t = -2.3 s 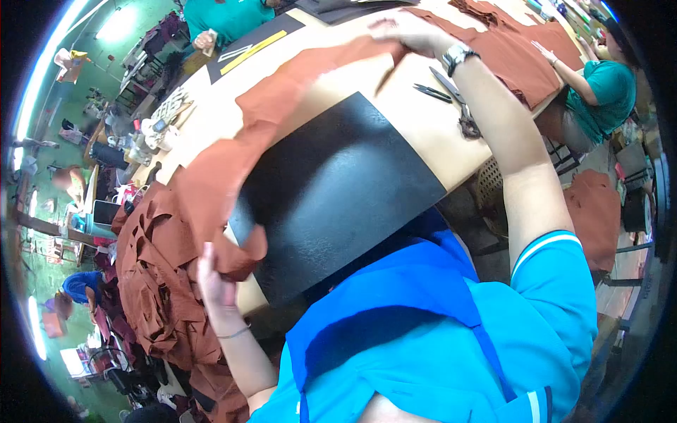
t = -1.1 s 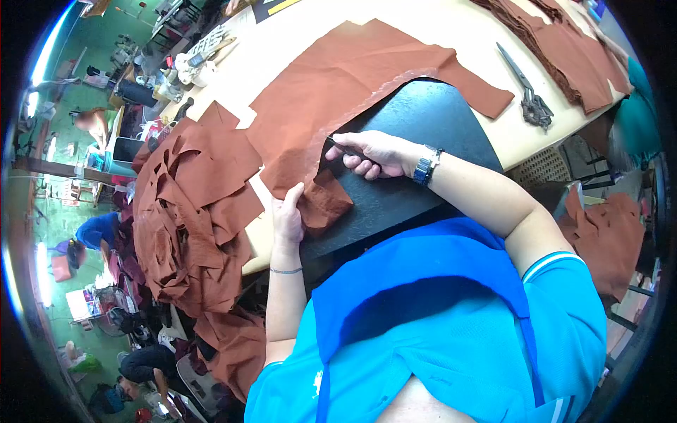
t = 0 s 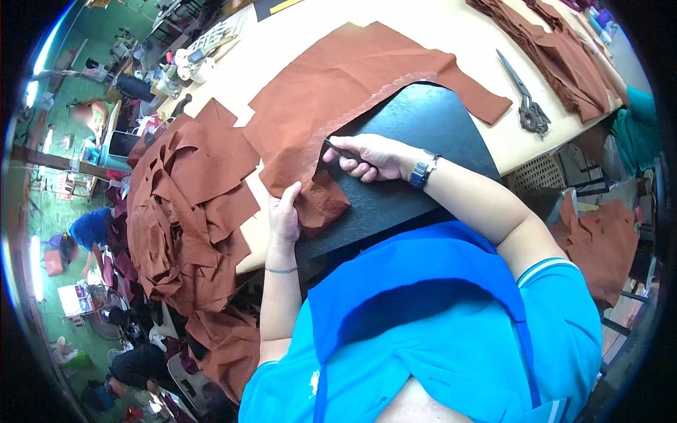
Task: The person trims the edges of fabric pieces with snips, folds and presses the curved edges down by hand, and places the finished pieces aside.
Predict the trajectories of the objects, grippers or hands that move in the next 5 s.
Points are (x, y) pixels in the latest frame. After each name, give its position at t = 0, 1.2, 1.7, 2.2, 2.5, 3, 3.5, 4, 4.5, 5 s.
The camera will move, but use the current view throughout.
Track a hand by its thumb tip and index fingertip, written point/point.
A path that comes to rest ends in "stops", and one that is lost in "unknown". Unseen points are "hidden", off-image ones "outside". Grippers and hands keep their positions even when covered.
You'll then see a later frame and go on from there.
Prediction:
rust-brown U-shaped fabric piece: (336, 85) (328, 84) (321, 87) (320, 87) (320, 88) (315, 86) (309, 79) (325, 151) (367, 187) (364, 181)
small black thread snips: (342, 151) (418, 108) (418, 109) (417, 110) (415, 108) (431, 106) (488, 62) stops
left hand: (296, 182)/(292, 164) (373, 110)/(371, 111) (371, 110)/(369, 108) (371, 110)/(369, 108) (370, 110)/(368, 109) (370, 112)/(366, 105) (326, 94)/(285, 85) (350, 201)/(306, 157) (415, 138)/(394, 122) (390, 128)/(388, 123)
right hand: (333, 138)/(331, 160) (416, 94)/(403, 109) (417, 96)/(406, 109) (416, 97)/(405, 111) (413, 94)/(402, 109) (429, 88)/(416, 103) (415, 103)/(422, 75) (456, 120)/(453, 110) (459, 42)/(447, 14) (417, 114)/(409, 113)

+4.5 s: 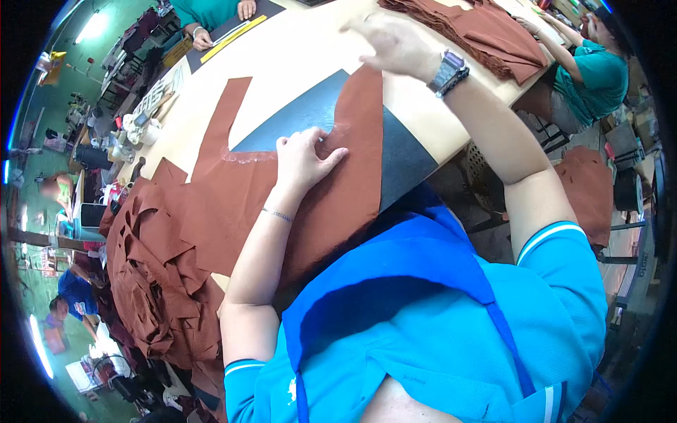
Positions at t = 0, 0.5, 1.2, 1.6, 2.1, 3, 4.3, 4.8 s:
rust-brown U-shaped fabric piece: (312, 211) (307, 206) (302, 211) (293, 212) (289, 212) (332, 175) (343, 184) (337, 204)
left hand: (344, 153)/(323, 144) (319, 151)/(317, 147) (299, 160)/(310, 155) (280, 162)/(288, 157) (272, 159)/(278, 156) (309, 207)/(287, 166) (297, 182)/(296, 175) (293, 197)/(289, 197)
right hand: (362, 50)/(343, 27) (342, 130)/(335, 131) (343, 148)/(331, 142) (332, 159)/(320, 150) (316, 160)/(292, 152) (332, 47)/(316, 37) (324, 150)/(307, 116) (317, 190)/(297, 168)

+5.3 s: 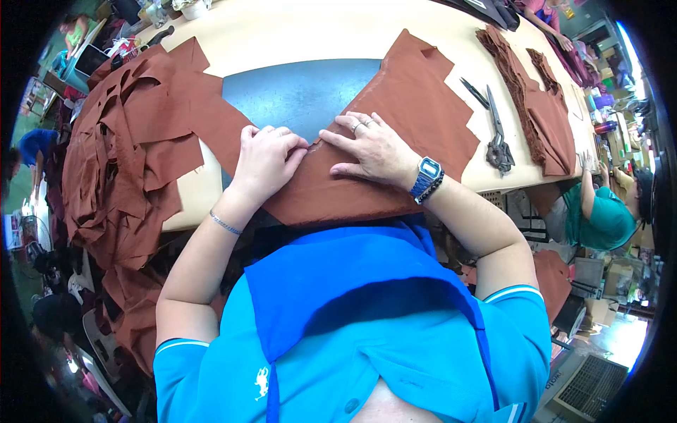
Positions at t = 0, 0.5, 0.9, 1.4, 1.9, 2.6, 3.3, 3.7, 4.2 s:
rust-brown U-shaped fabric piece: (344, 185) (341, 190) (329, 187) (324, 178) (277, 176) hidden hidden hidden hidden
rust-brown U-shaped fabric piece: hidden hidden hidden hidden hidden hidden hidden (97, 108) (316, 94)
left hand: (301, 150)/(301, 149) (289, 155)/(296, 150) (266, 153)/(272, 152) (255, 171)/(253, 160) (229, 175)/(226, 155) unknown
right hand: (334, 171)/(327, 131) (322, 182)/(313, 142) (318, 189)/(305, 146) (351, 182)/(335, 131) (294, 160)/(291, 111) (334, 118)/(328, 99) (333, 120)/(330, 104) (334, 117)/(332, 102) (403, 64)/(397, 54)

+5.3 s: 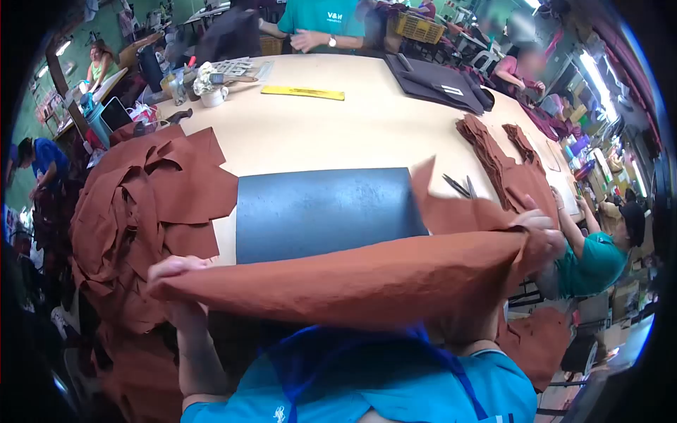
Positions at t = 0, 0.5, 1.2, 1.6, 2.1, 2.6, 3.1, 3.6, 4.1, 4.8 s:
rust-brown U-shaped fabric piece: (360, 277) (342, 173) (356, 165) (366, 158) (364, 151) (361, 155) (366, 164) (359, 160) stops
small black thread snips: (456, 186) hidden hidden (362, 208) (368, 193) (357, 207) (368, 195) (357, 211) stops
left hand: (177, 293)/(181, 265) (237, 171)/(267, 183) (300, 190)/(315, 189) (329, 207)/(324, 197) (301, 197)/(310, 198) (326, 200)/(328, 196) (330, 209)/(323, 188) (308, 195)/(312, 187) (314, 199)/(313, 186) (313, 198)/(310, 182)
right hand: (544, 242)/(535, 228) (441, 165)/(444, 156) (416, 189)/(422, 176) (353, 208)/(352, 197) (358, 195)/(363, 190) (356, 202)/(351, 214) (354, 193)/(347, 198) (356, 197)/(340, 212) stops

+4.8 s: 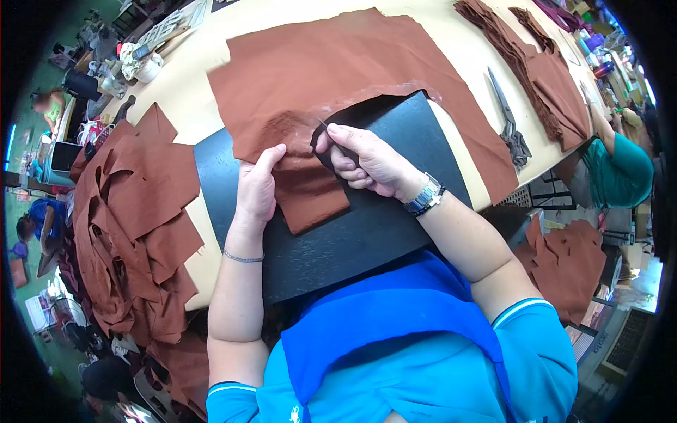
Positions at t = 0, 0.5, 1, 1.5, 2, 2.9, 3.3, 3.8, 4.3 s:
rust-brown U-shaped fabric piece: (328, 69) (329, 69) (339, 35) (339, 35) (339, 35) (276, 106) (278, 100) (272, 94) (274, 95)
small black thread snips: (338, 145) (334, 146) (349, 114) (314, 175) (324, 161) (404, 138) (398, 158) (388, 135) (385, 135)
left hand: (278, 145)/(272, 122) (277, 144)/(270, 121) (318, 171)/(295, 146) outside unknown
right hand: (334, 123)/(323, 151) (331, 125)/(321, 152) (337, 121)/(332, 127) (309, 189)/(304, 166) (311, 175)/(311, 158) (408, 105)/(373, 123) (394, 133)/(372, 149) (386, 114)/(366, 126) (381, 114)/(361, 126)

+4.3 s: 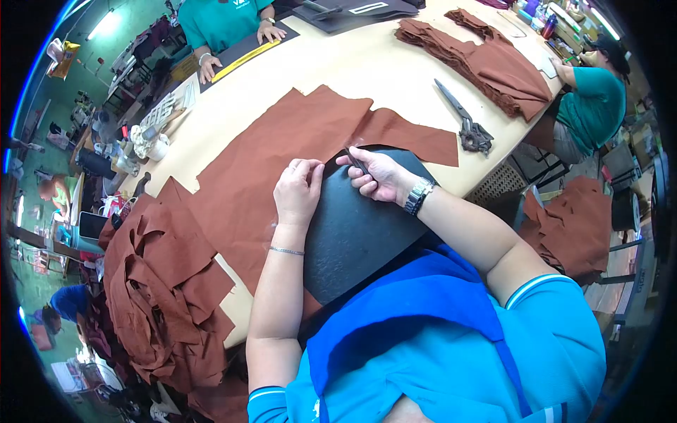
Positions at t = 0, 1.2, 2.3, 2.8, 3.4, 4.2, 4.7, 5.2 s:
rust-brown U-shaped fabric piece: (270, 153) (272, 159) (266, 242) (314, 234) (309, 236) (301, 237) (302, 237) (317, 233)
small black thread snips: (357, 162) hidden (429, 89) stops
left hand: (320, 165)/(316, 166) (291, 226)/(288, 188) (341, 220)/(324, 188) (363, 201)/(343, 178) (323, 184)/(333, 182) (304, 178)/(313, 175) (302, 177)/(311, 174) (291, 213)/(262, 190)
right hand: (352, 148)/(339, 162) (406, 104)/(407, 101) (384, 188)/(377, 173) (364, 174)/(346, 169) (376, 178)/(365, 177) (359, 192)/(348, 180) (348, 189)/(332, 177) (387, 159)/(379, 156)

